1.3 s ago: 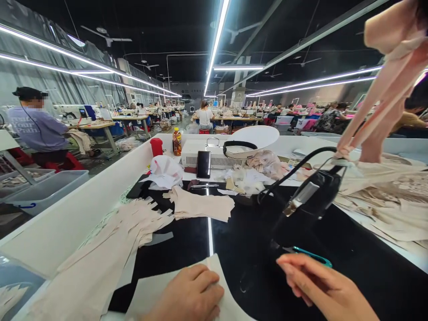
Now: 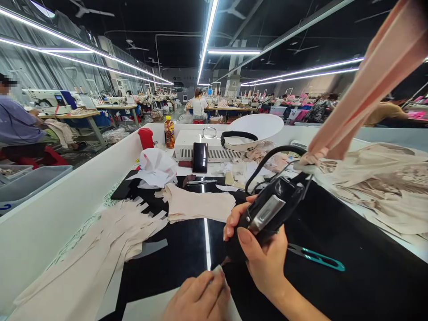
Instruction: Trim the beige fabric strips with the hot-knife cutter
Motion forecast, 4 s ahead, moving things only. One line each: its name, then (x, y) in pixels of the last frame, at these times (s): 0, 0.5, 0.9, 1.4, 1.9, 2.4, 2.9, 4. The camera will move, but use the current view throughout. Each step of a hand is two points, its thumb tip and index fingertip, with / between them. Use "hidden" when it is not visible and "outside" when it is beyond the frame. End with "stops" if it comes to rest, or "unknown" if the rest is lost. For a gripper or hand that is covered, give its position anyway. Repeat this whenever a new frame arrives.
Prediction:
black hot-knife cutter: (267, 212) (268, 214) (264, 218) (262, 222) (281, 218) (348, 267) (357, 289) (352, 286)
beige fabric piece: (174, 308) (174, 307) (172, 308) (171, 310) (165, 314) (150, 297) (150, 296) (148, 303)
left hand: (226, 309)/(226, 286) (224, 306)/(226, 287) (226, 308)/(226, 285) (223, 305)/(224, 285) (226, 306)/(224, 282) (213, 303)/(219, 289) (240, 300)/(235, 309) (237, 294)/(233, 311)
right hand: (238, 223)/(249, 207) (235, 220)/(247, 209) (232, 222)/(247, 208) (233, 227)/(244, 211) (244, 227)/(258, 209) (285, 266)/(294, 234) (288, 281)/(292, 248) (276, 275)/(293, 247)

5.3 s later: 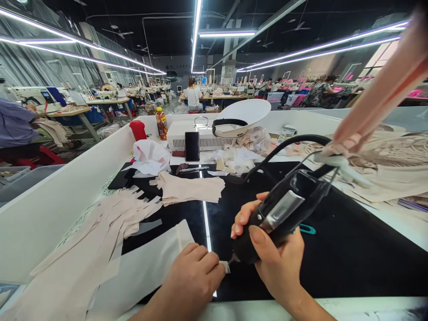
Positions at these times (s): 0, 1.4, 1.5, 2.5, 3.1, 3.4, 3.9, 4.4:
black hot-knife cutter: (281, 212) (287, 214) (282, 212) (279, 213) (262, 219) (277, 216) (274, 205) (271, 194)
beige fabric piece: (146, 269) (145, 270) (144, 271) (146, 271) (145, 270) (145, 270) (151, 263) (197, 267)
left hand: (220, 264)/(220, 276) (204, 263)/(209, 268) (204, 264)/(209, 270) (205, 266)/(212, 272) (205, 265)/(211, 269) (204, 264)/(211, 269) (199, 263)/(205, 258) (193, 269)/(199, 280)
right hand: (249, 222)/(259, 203) (250, 223)/(261, 203) (245, 220)/(256, 201) (241, 221)/(255, 203) (229, 226)/(242, 210) (240, 226)/(253, 206) (240, 214)/(255, 199) (244, 197)/(257, 188)

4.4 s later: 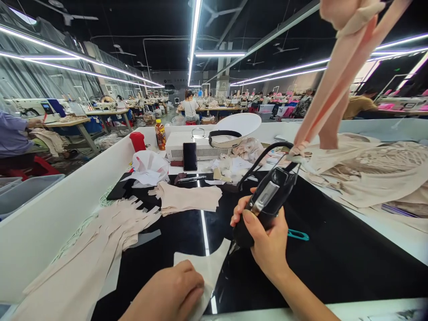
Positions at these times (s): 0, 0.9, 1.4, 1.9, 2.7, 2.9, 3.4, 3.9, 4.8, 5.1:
black hot-knife cutter: (265, 203) (251, 208) (251, 203) (244, 208) (239, 215) (235, 219) (242, 213) (247, 209) (246, 224) (248, 224)
beige fabric piece: (197, 281) (189, 292) (187, 292) (187, 294) (185, 295) (186, 296) (186, 296) (185, 296) (184, 298) (185, 301)
left hand: (194, 283)/(200, 295) (213, 291)/(217, 258) (211, 296)/(213, 266) (211, 292)/(215, 264) (208, 293)/(221, 255) (206, 293)/(224, 254) (206, 289)/(218, 262) (208, 291)/(210, 269) (204, 290)/(223, 255) (205, 297)/(224, 255)
right hand: (240, 206)/(253, 198) (222, 219)/(235, 206) (224, 211)/(237, 203) (220, 216)/(233, 205) (213, 227)/(227, 215) (207, 233)/(220, 218) (213, 225)/(226, 214) (221, 217)/(232, 209) (215, 236)/(230, 217) (217, 236)/(231, 219)

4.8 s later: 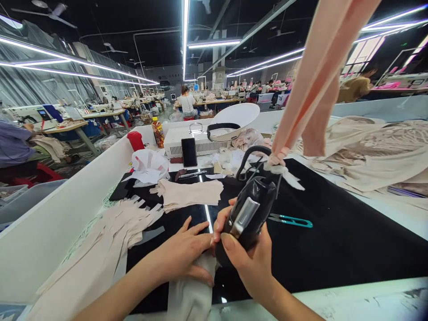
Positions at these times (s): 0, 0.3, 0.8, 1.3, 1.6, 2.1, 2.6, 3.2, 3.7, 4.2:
black hot-knife cutter: (248, 216) (250, 216) (253, 218) (263, 209) (259, 212) (273, 226) (273, 214) (222, 186) (220, 187) (227, 191)
beige fabric piece: (192, 291) (192, 293) (194, 295) (187, 274) (176, 264) (180, 277) (182, 279) (184, 274) (184, 276) (186, 278)
left hand: (211, 282)/(228, 247) (212, 288)/(229, 247) (209, 278)/(218, 253) (184, 272)/(202, 274) (181, 266)/(199, 271) (201, 244)/(204, 244) (199, 249)/(203, 250) (196, 247)/(204, 248) (195, 248)/(204, 249) (195, 251)/(203, 251)
right hand: (217, 230)/(232, 209) (219, 230)/(233, 212) (221, 231)/(234, 213) (234, 223)/(243, 203) (234, 223)/(242, 203) (246, 234)/(250, 213) (250, 220)/(253, 203) (203, 192)/(214, 190) (202, 194)/(213, 186) (204, 199)/(216, 190)

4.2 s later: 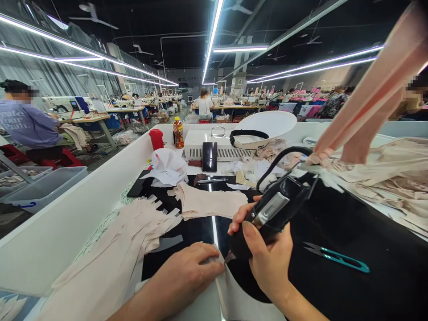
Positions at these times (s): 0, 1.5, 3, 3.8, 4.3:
black hot-knife cutter: (272, 212) (335, 245) (353, 250) (410, 291) (369, 268)
beige fabric piece: (204, 301) (188, 288) (180, 289) (177, 291) (175, 292)
left hand: (214, 270)/(223, 272) (229, 287)/(238, 292) (230, 298)/(237, 297) (232, 304)/(244, 307) (233, 310)/(244, 307)
right hand: (240, 217)/(255, 208) (281, 242)/(292, 222) (287, 247)/(298, 226) (309, 276)/(324, 248) (296, 263)/(304, 238)

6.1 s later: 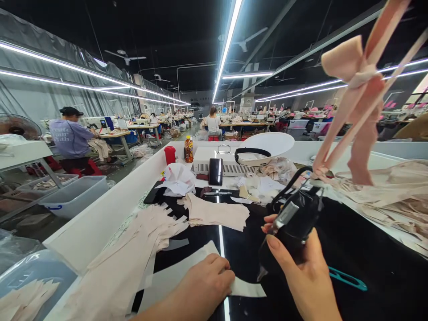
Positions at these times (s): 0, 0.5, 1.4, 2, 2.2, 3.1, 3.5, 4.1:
black hot-knife cutter: (293, 225) (322, 203) stops
beige fabric piece: (184, 278) (211, 291) (218, 211) stops
beige fabric piece: hidden hidden hidden hidden hidden (115, 278) (117, 279) (164, 274)
left hand: (226, 281)/(231, 286) (234, 249)/(235, 249) (200, 190)/(196, 187) (198, 197)/(195, 192) (171, 202)/(174, 201) (131, 232)/(133, 235) (134, 230)/(135, 236) (166, 239)/(162, 252)
right hand: (266, 231)/(275, 220) (238, 274)/(242, 257) (241, 206)/(239, 208) (237, 210)/(236, 202) (234, 223)/(231, 217) (215, 268)/(212, 271) (215, 275)/(212, 282) (196, 283)/(193, 260)

